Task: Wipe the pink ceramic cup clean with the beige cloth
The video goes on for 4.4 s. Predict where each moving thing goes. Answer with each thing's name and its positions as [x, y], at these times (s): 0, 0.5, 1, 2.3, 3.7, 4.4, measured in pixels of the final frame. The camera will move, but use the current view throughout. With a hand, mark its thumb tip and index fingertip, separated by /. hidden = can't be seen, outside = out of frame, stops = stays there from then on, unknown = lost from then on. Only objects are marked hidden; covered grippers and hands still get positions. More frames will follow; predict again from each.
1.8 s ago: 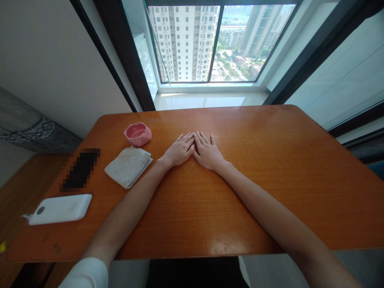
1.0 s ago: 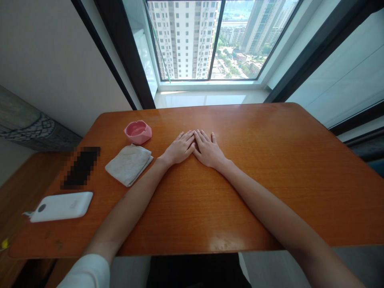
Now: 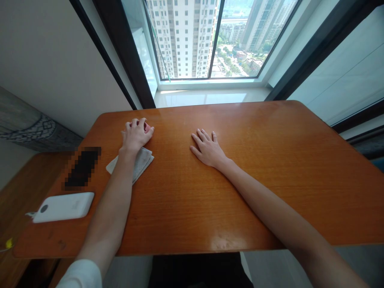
pink ceramic cup: [140, 131] [193, 147] stops
beige cloth: [133, 165] [133, 165] [130, 166] [207, 197] stops
left hand: [154, 128]/[146, 121] [204, 150]/[203, 137] [153, 142]/[144, 134] [175, 135]/[179, 128] [173, 135]/[170, 127] [172, 135]/[170, 127]
right hand: [191, 146]/[192, 135] [219, 125]/[209, 123] [216, 127]/[205, 126] [212, 132]/[210, 127] [212, 134]/[215, 125] [212, 133]/[215, 125]

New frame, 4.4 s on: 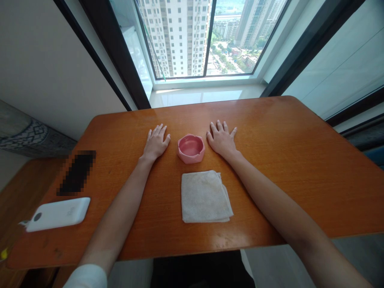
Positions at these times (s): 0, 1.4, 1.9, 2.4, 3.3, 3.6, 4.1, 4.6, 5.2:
pink ceramic cup: [191, 149] [191, 149] [191, 149] [191, 149] [191, 149] [190, 148] [189, 147] [188, 146] [198, 144]
beige cloth: [205, 197] [205, 197] [205, 197] [205, 197] [197, 153] [194, 142] [195, 143] [193, 149] [205, 133]
left hand: [168, 135]/[166, 127] [168, 135]/[166, 127] [168, 135]/[166, 127] [168, 135]/[167, 127] [168, 135]/[166, 127] [168, 135]/[167, 128] [168, 136]/[167, 128] [169, 133]/[174, 125] [208, 163]/[207, 139]
right hand: [209, 132]/[211, 124] [244, 127]/[233, 120] unknown

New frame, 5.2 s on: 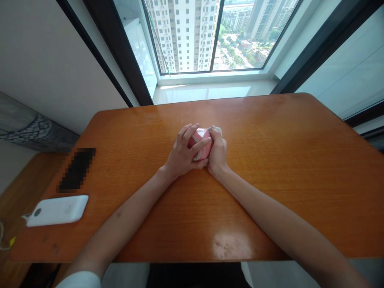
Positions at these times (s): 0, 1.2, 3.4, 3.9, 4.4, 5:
pink ceramic cup: [200, 144] [194, 152] stops
beige cloth: [208, 132] [208, 144] [205, 145] [204, 144] [204, 145] [204, 148]
left hand: [209, 165]/[209, 140] [186, 137]/[193, 127] unknown
right hand: [212, 126]/[209, 140] [210, 136]/[203, 157] [206, 131]/[201, 152] stops

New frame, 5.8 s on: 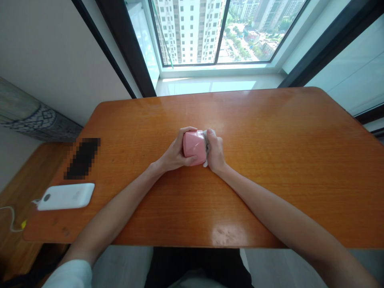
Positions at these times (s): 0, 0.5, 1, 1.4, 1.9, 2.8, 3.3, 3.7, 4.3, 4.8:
left hand: [200, 161]/[196, 131] [201, 168]/[194, 130] [204, 167]/[201, 140] [201, 156]/[195, 134] [204, 164]/[203, 141] [204, 162]/[200, 138] [194, 136]/[193, 136] [201, 161]/[200, 140] [188, 130]/[193, 136] [202, 160]/[203, 143]

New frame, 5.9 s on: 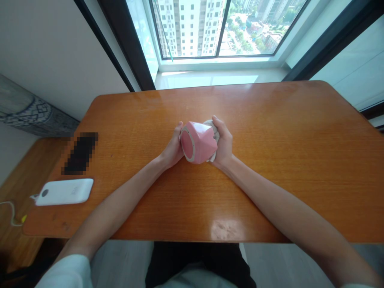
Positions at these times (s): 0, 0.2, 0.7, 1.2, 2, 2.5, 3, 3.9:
beige cloth: [214, 136] [214, 136] [214, 138] [213, 138] [212, 139] [211, 140] [209, 143] [208, 145]
left hand: [184, 119]/[204, 128] [184, 120]/[203, 129] [177, 118]/[197, 133] [180, 117]/[196, 135] [206, 170]/[203, 140] [204, 168]/[203, 139] [205, 161]/[197, 133] [202, 158]/[194, 130]

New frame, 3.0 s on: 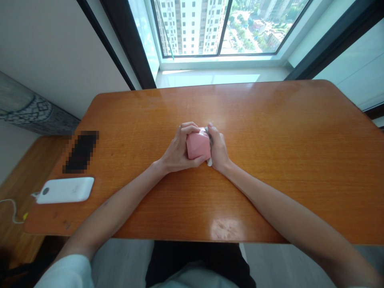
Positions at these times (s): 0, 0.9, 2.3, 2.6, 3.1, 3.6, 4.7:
left hand: [206, 161]/[198, 132] [203, 158]/[195, 129] [204, 174]/[199, 132] [204, 163]/[196, 130] [204, 167]/[193, 125] [204, 162]/[195, 124] [206, 160]/[200, 125]
right hand: [212, 119]/[203, 143] [208, 120]/[201, 145] [200, 130]/[201, 142] [196, 135]/[195, 139] [194, 133]/[197, 142] [195, 135]/[197, 140] [202, 127]/[203, 135]

